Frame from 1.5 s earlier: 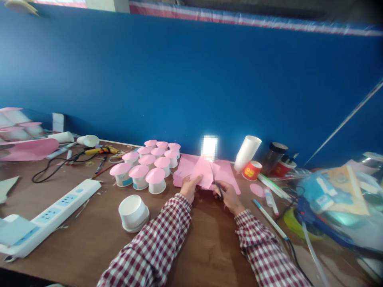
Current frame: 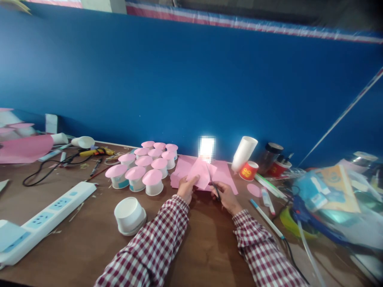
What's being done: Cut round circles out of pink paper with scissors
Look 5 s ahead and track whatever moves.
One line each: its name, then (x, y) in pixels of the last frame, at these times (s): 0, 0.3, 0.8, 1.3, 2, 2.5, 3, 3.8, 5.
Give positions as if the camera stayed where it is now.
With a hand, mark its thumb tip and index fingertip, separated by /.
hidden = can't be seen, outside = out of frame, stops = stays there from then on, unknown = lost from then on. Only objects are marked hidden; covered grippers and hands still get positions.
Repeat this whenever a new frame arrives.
scissors: (214, 187) (214, 187) (214, 186) (213, 185) (214, 186) (216, 186) (221, 183) stops
pink paper piece: (200, 174) (200, 174) (200, 174) (199, 174) (200, 175) (202, 177) (201, 179) (214, 195) (191, 168)
left hand: (200, 174)/(197, 175) (200, 174)/(197, 175) (200, 174)/(197, 176) (199, 174)/(197, 175) (200, 175)/(199, 176) (204, 177)/(202, 176) (200, 176)/(197, 173) (209, 193)/(211, 192) (189, 170)/(188, 173)
right hand: (210, 187)/(208, 185) (209, 187)/(208, 185) (209, 187)/(208, 185) (209, 186)/(206, 185) (211, 185)/(208, 185) (213, 184)/(210, 184) (217, 180)/(223, 184) (220, 182)/(225, 174) (219, 180)/(220, 174)

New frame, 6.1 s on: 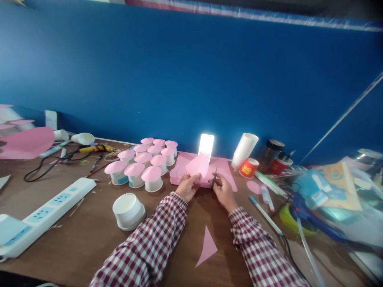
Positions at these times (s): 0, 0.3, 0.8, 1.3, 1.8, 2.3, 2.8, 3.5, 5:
right hand: (211, 180)/(212, 174) (211, 181)/(212, 174) (209, 181)/(211, 174) (209, 180)/(209, 176) (209, 181)/(208, 176) (209, 181)/(207, 177) (206, 183)/(204, 178) stops

